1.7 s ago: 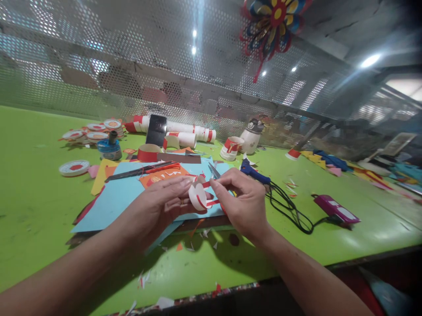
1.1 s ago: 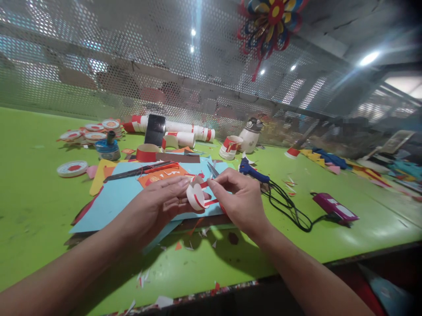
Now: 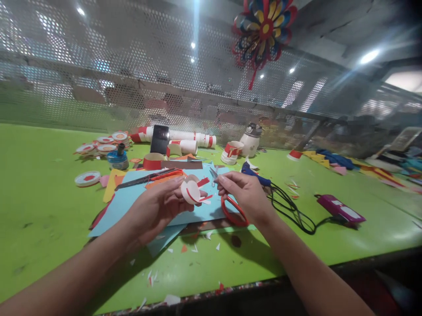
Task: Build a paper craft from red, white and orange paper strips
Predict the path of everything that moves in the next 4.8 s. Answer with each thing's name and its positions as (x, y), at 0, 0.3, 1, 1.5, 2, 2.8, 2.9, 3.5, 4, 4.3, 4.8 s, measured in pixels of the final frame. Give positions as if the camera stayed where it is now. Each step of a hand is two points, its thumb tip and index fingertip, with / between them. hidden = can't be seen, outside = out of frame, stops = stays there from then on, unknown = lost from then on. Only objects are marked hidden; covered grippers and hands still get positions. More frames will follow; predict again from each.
round white and red paper craft: (191, 191) (198, 205) (200, 200) (202, 198) (190, 186) (187, 183) (186, 182) (189, 184) stops
blue hot glue gun: (252, 173) (252, 173) (252, 173) (252, 173) (252, 173) (255, 163) (260, 154) (225, 171) (226, 172) (229, 172) (230, 172)
left hand: (188, 179)/(199, 181) (197, 189)/(207, 197) (194, 185)/(210, 196) (199, 192)/(210, 190) (185, 180)/(193, 176) (180, 178)/(186, 176) (179, 176)/(186, 174) (183, 176)/(191, 174) (183, 178)/(192, 174) stops
right hand: (219, 178)/(216, 185) (212, 188)/(208, 186) (211, 192)/(211, 200) (210, 192)/(209, 199) (255, 167)/(253, 169) (252, 171)/(255, 167) (255, 163)/(256, 161) (237, 191)/(234, 202) (235, 191)/(232, 198) (235, 191)/(236, 201) (236, 192)/(235, 200)

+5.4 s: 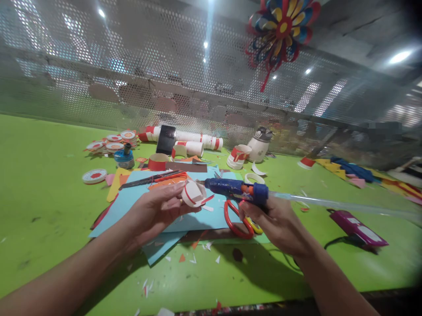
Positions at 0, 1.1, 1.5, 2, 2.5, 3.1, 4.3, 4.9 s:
round white and red paper craft: (194, 194) (191, 193) (179, 179) (177, 177) (182, 182) (192, 194) (196, 200) (192, 192)
blue hot glue gun: (237, 190) (266, 173) (255, 177) (258, 185) stops
small red and white paper strip: (208, 208) (208, 208) (208, 208) (206, 207) (205, 206) (209, 197) (208, 206) (206, 199)
left hand: (187, 186)/(199, 184) (182, 184)/(191, 180) (170, 173)/(178, 171) (168, 170)/(176, 170) (175, 174)/(182, 175) (184, 186)/(192, 186) (193, 192)/(201, 192) (185, 186)/(192, 185)
right hand: (242, 204)/(245, 217) (259, 176)/(263, 175) (260, 182)/(259, 173) (209, 207)/(213, 209) (211, 207)/(210, 213) (207, 204)/(213, 203) (204, 213)/(206, 215) (203, 202)/(209, 206)

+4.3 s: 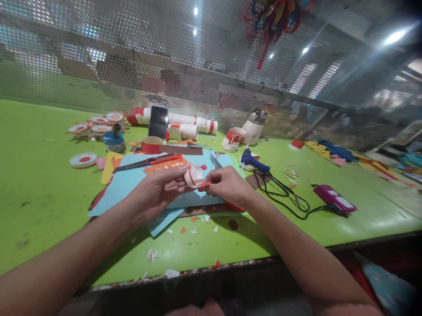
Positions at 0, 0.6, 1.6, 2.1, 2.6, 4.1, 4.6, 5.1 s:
round white and red paper craft: (194, 176) (189, 170) (188, 168) (197, 178) (198, 180) (199, 181) (198, 181) (200, 186)
short red paper strip: hidden hidden (212, 165) (215, 163) (204, 167) (205, 171) (204, 171) (210, 173)
left hand: (191, 169)/(198, 169) (182, 165)/(189, 163) (182, 162)/(189, 162) (191, 171)/(200, 168) (191, 172)/(202, 170) (192, 172)/(202, 172) (192, 171)/(204, 169) (195, 178)/(206, 177)
right hand: (201, 190)/(204, 191) (200, 180)/(206, 184) (208, 169)/(210, 170) (219, 157)/(218, 158) (208, 163)/(209, 167) (209, 167)/(213, 174) (208, 169)/(211, 170) (206, 178)/(206, 180)

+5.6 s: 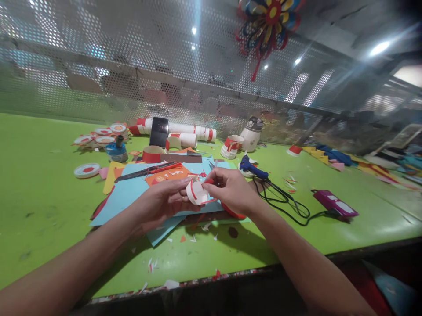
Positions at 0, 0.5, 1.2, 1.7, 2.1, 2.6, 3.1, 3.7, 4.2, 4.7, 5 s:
round white and red paper craft: (198, 192) (200, 183) (190, 174) (188, 176) (187, 177) (189, 177) (185, 175) (183, 177) stops
blue hot glue gun: (252, 169) (252, 169) (252, 169) (249, 165) (248, 166) (253, 159) (248, 150) (229, 170) (229, 170) (231, 170) (234, 170)
left hand: (192, 182)/(203, 182) (199, 189)/(206, 174) (184, 169)/(194, 166) (181, 170)/(191, 166) (182, 170)/(191, 165) (184, 174)/(193, 164) (178, 170)/(189, 166) (179, 169)/(188, 168) (178, 169)/(189, 168) stops
right hand: (206, 188)/(207, 189) (206, 183)/(209, 183) (260, 154)/(258, 158) (248, 174)/(252, 169) (244, 172)/(251, 168) (256, 168)/(256, 160) (250, 160)/(239, 168) (232, 180)/(230, 192) (232, 180)/(230, 192) (234, 179)/(231, 192) (237, 181)/(233, 192)

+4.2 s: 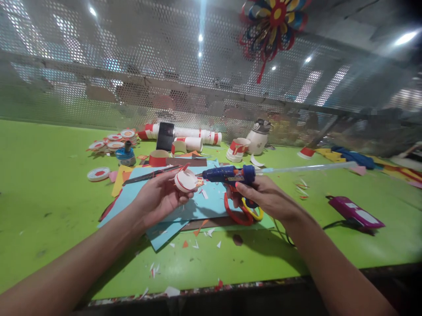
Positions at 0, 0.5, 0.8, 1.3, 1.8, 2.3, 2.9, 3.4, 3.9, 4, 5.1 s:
blue hot glue gun: (230, 176) (231, 176) (234, 176) (244, 182) (242, 179) (240, 174) (235, 177) (230, 180) stops
left hand: (181, 174)/(191, 172) (181, 175)/(191, 173) (181, 176)/(192, 172) (180, 177)/(193, 176) (178, 177)/(192, 172) (178, 172)/(188, 170) (181, 176)/(192, 172) (183, 176)/(194, 171) (186, 178)/(194, 172) stops
right hand: (234, 185)/(233, 198) (236, 185)/(234, 197) (239, 186)/(236, 198) (252, 197)/(240, 205) (250, 191)/(246, 204) (246, 184)/(239, 195) (240, 188)/(238, 201) (235, 191)/(235, 202) (232, 194)/(238, 205) (232, 195)/(243, 208) (234, 195)/(233, 200)

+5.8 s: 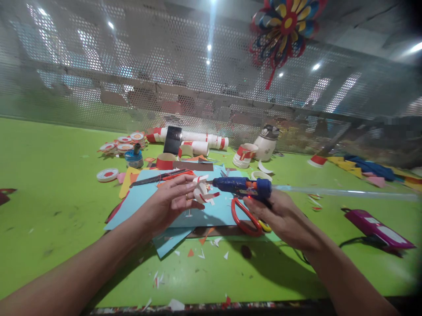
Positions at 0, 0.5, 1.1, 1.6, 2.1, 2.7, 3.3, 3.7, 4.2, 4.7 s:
round white and red paper craft: (202, 190) (202, 191) (201, 190) (200, 189) (198, 186) (178, 166) (184, 173) (186, 176) (187, 178) (200, 190)
blue hot glue gun: (243, 187) (244, 185) (243, 184) (244, 182) (276, 166) (262, 176) (265, 183) stops
small red and white paper strip: (212, 202) (212, 202) (212, 202) (212, 202) (212, 202) (212, 202) (211, 196) (210, 192) (220, 194) (219, 187)
left hand: (197, 185)/(204, 178) (197, 186)/(202, 181) (197, 183)/(205, 178) (196, 181)/(202, 175) (191, 180)/(199, 175) (168, 162)/(175, 162) (176, 166)/(186, 166) (178, 169)/(189, 167) (181, 171)/(190, 170) (194, 183)/(205, 180)
right hand: (245, 200)/(247, 213) (246, 196)/(260, 219) (245, 195)/(256, 216) (247, 194)/(257, 214) (269, 168)/(271, 174) (268, 184)/(267, 177) (211, 201)/(216, 201) (211, 200)/(214, 199) (222, 196)/(222, 196) (222, 182)/(225, 187)

